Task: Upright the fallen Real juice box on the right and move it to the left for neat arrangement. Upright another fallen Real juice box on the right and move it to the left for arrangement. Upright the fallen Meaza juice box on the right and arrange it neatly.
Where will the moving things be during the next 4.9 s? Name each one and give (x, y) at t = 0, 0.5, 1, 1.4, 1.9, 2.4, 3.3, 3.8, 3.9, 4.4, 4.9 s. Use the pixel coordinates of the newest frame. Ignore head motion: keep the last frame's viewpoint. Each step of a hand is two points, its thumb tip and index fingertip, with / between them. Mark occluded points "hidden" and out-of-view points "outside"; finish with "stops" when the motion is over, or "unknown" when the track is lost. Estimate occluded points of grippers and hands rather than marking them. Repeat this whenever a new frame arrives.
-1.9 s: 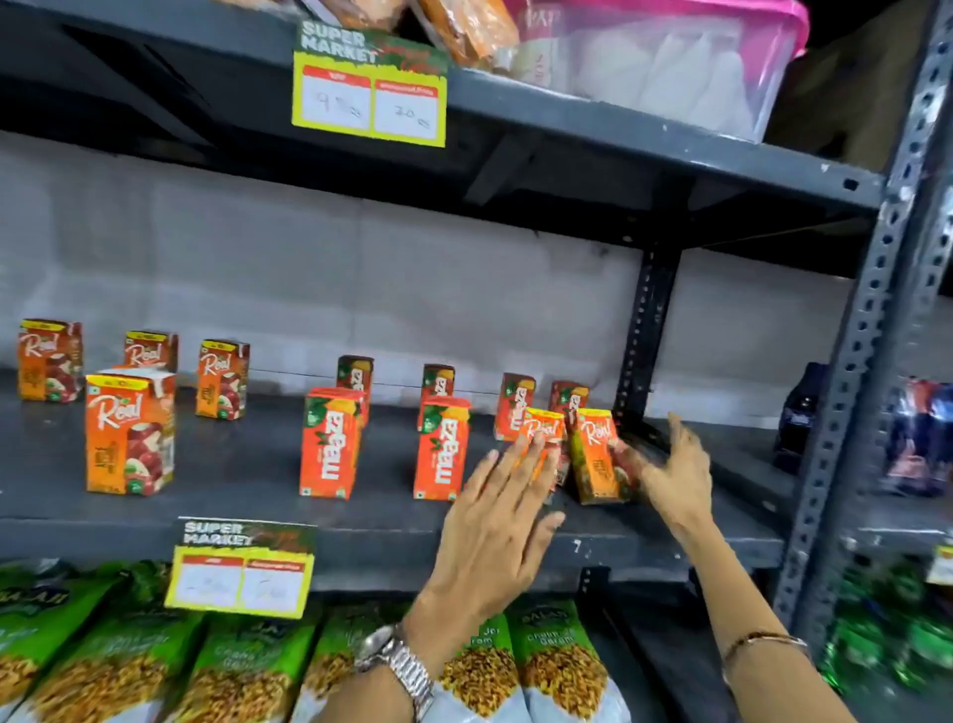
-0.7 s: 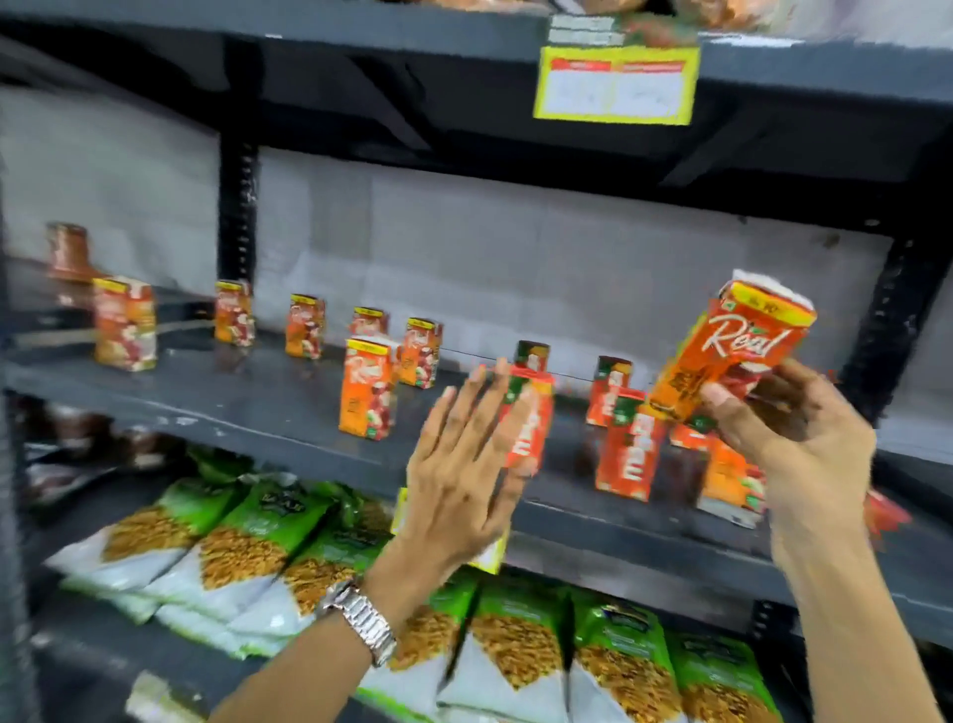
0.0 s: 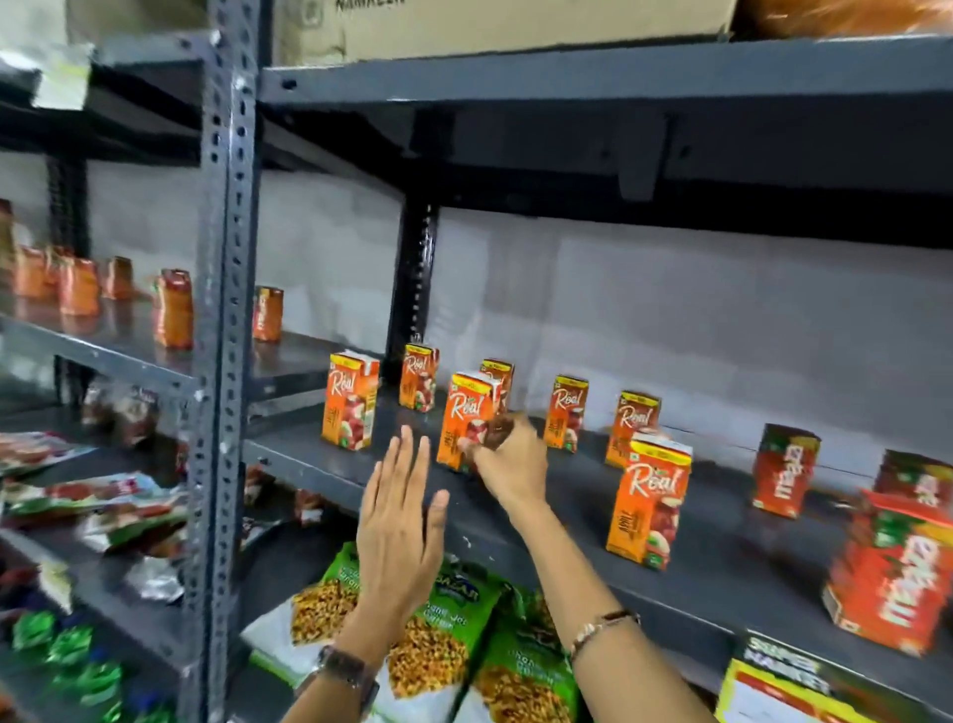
orange Real juice box: hidden hidden hidden outside outside (715, 379) (529, 444) stops
left hand: (439, 475)/(420, 429) (463, 486)/(434, 432) outside outside outside (553, 552)/(554, 494) (511, 545)/(509, 500) outside outside outside outside
right hand: (458, 438)/(489, 419) (498, 427)/(525, 383) outside outside outside (703, 414)/(742, 380) (551, 474)/(576, 414) outside outside outside outside

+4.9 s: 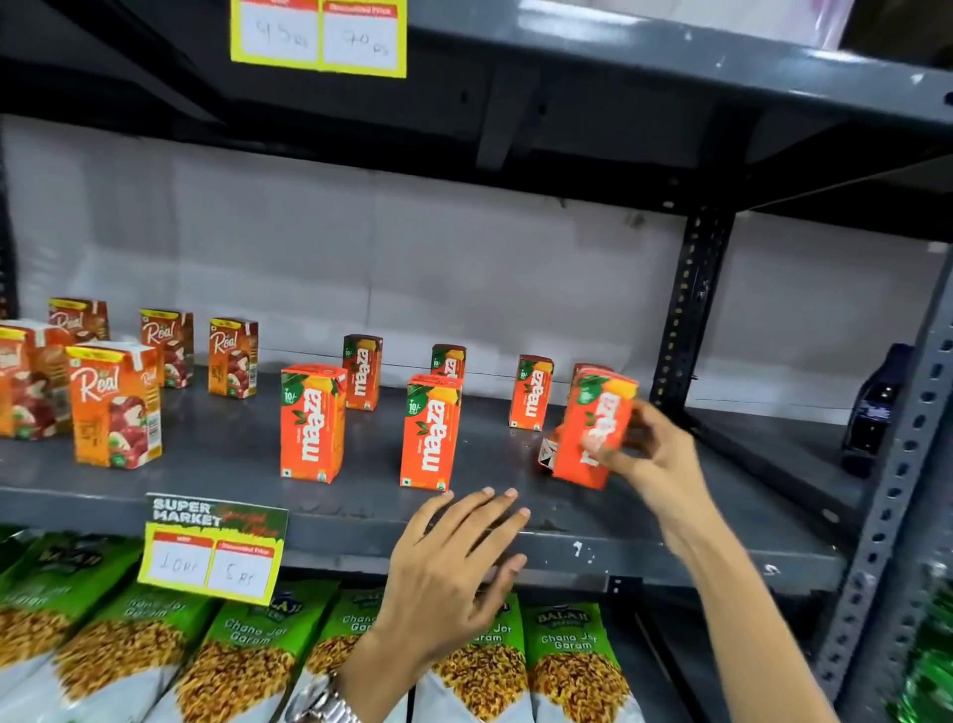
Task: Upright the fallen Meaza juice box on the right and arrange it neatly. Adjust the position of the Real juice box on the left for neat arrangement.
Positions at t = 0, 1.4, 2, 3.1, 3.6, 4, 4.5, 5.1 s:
red-orange Maaza juice box: (594, 428) (540, 448) (538, 447) (528, 444) (532, 443) (563, 455) stops
red-orange Maaza juice box: (551, 450) (613, 420) (617, 454) (633, 454) (635, 453) (632, 454) hidden hidden
left hand: (518, 555)/(524, 511) (504, 557)/(511, 513) (549, 498)/(484, 405) (562, 483)/(526, 423) (559, 488)/(525, 427) (492, 526)/(464, 424) outside outside
right hand: (582, 449)/(599, 401) (616, 419)/(647, 372) (609, 510)/(629, 444) (626, 506)/(632, 466) (627, 507)/(632, 467) (651, 500)/(704, 455) outside (17, 402)/(85, 370)

